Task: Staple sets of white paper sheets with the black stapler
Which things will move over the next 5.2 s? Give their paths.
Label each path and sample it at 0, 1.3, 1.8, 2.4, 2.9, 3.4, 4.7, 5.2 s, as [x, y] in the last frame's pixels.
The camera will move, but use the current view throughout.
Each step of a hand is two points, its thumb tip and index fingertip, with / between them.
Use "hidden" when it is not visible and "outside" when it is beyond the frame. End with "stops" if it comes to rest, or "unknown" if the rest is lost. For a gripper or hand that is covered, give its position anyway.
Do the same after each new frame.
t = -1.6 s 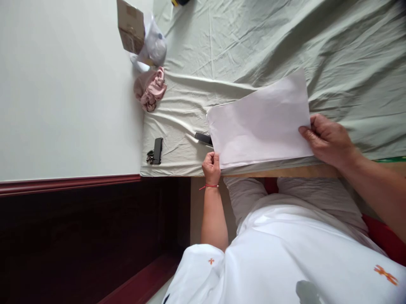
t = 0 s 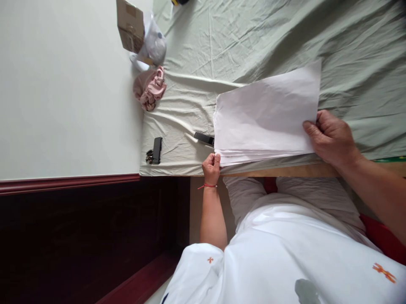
stack of white paper sheets: [267, 118] [267, 120] [267, 121] [267, 120] [266, 119] [255, 126] [263, 128] [268, 132]
left hand: [218, 154]/[219, 163] [218, 155]/[218, 163] [218, 155]/[218, 164] [218, 155]/[219, 163] [219, 154]/[219, 154] [214, 152]/[214, 149] [227, 159]/[222, 153] [233, 158]/[227, 153]
right hand: [304, 125]/[306, 126] [303, 126]/[306, 127] [302, 126]/[305, 127] [303, 126]/[305, 126] [302, 127]/[304, 128] [296, 131]/[302, 133] [297, 148]/[297, 140] [293, 145]/[290, 133]

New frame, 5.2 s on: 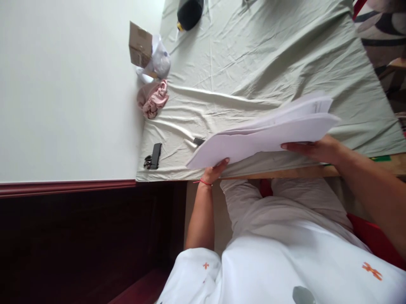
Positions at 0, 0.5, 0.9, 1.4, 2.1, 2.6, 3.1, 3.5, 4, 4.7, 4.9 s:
stack of white paper sheets: [261, 137] [258, 131] [260, 133] [263, 130] [254, 132] [255, 132] [254, 131] [253, 132] [255, 131] stops
left hand: [230, 160]/[225, 156] [228, 158]/[226, 155] [225, 156]/[227, 157] [222, 157]/[217, 161] [214, 153]/[213, 155] [214, 154]/[213, 155] [211, 155]/[208, 156] [201, 155]/[200, 141] [206, 157]/[211, 141] stops
right hand: [282, 148]/[280, 138] [287, 138]/[288, 139] [288, 137]/[291, 136] [287, 140]/[289, 139] [276, 146]/[277, 146] [278, 146]/[278, 148] [272, 146]/[276, 147] [269, 148]/[273, 150] stops

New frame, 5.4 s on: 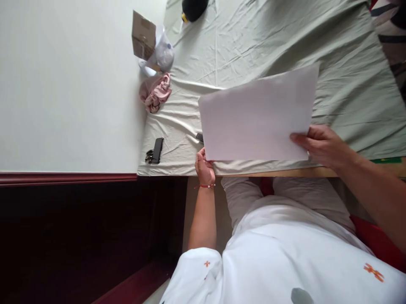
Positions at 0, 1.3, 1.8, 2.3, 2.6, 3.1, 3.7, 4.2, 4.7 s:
stack of white paper sheets: [258, 119] [265, 120] [265, 120] [266, 120] [268, 120] [265, 121] [267, 120] stops
left hand: [197, 153]/[206, 148] [224, 154]/[223, 159] [223, 155]/[223, 160] [217, 154]/[220, 164] [223, 156]/[222, 162] [215, 154]/[217, 164] [219, 153]/[220, 161] stops
right hand: [289, 136]/[286, 138] [299, 126]/[300, 129] [299, 125]/[297, 123] [299, 125]/[297, 125] [301, 124]/[297, 124] [300, 124]/[297, 124] [301, 124]/[298, 124] [304, 122]/[305, 121] [303, 122]/[304, 123]

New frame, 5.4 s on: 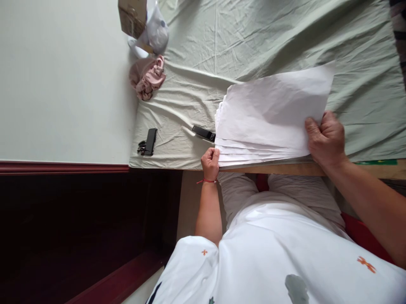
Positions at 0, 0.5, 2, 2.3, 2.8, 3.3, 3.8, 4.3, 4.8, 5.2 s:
stack of white paper sheets: [270, 116] [270, 116] [265, 124] [265, 116] [265, 106] [266, 112] [268, 115] [272, 117] [274, 121] [275, 111]
left hand: [217, 149]/[218, 157] [217, 149]/[218, 157] [217, 149]/[218, 157] [213, 147]/[217, 147] [210, 144]/[205, 136] unknown
right hand: [306, 120]/[307, 122] [305, 119]/[308, 122] [298, 124]/[297, 129] [300, 123]/[296, 117] [309, 126]/[316, 113] [299, 131]/[301, 125] [294, 142]/[296, 127] [295, 141]/[298, 126] [295, 141]/[298, 124] [299, 132]/[302, 128]

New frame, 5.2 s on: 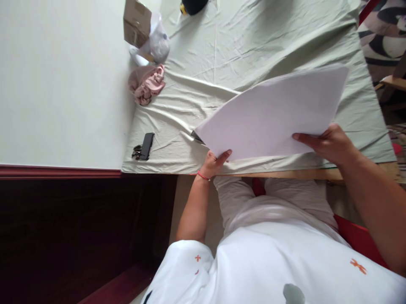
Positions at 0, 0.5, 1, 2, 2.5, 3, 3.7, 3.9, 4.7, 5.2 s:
stack of white paper sheets: [271, 118] [271, 121] [264, 126] [257, 128] [258, 125] [258, 124] [269, 111] [253, 119] [254, 133] [257, 122]
left hand: [232, 151]/[230, 152] [228, 152]/[222, 154] [220, 149]/[216, 152] [206, 151]/[211, 144] [203, 148]/[202, 140] [204, 149]/[212, 134] [210, 150]/[201, 132] [197, 145]/[205, 141] [214, 147]/[213, 151] [217, 148]/[214, 155]
right hand: [293, 138]/[296, 135] [296, 133]/[297, 132] [286, 138]/[290, 138] [279, 142]/[281, 145] [277, 140]/[278, 142] [276, 140]/[279, 142] [286, 133]/[286, 134] [287, 135]/[286, 139] unknown

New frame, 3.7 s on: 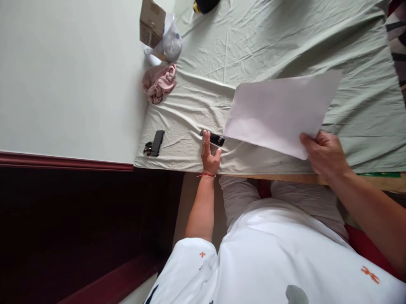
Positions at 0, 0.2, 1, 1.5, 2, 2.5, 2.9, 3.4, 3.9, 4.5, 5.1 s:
stack of white paper sheets: [279, 112] [262, 120] [262, 133] [266, 123] [272, 121] [270, 121] [271, 121] stops
left hand: [217, 149]/[209, 132] [204, 144]/[212, 141] [221, 146]/[220, 150] [223, 148]/[220, 155] [223, 148]/[219, 158] stops

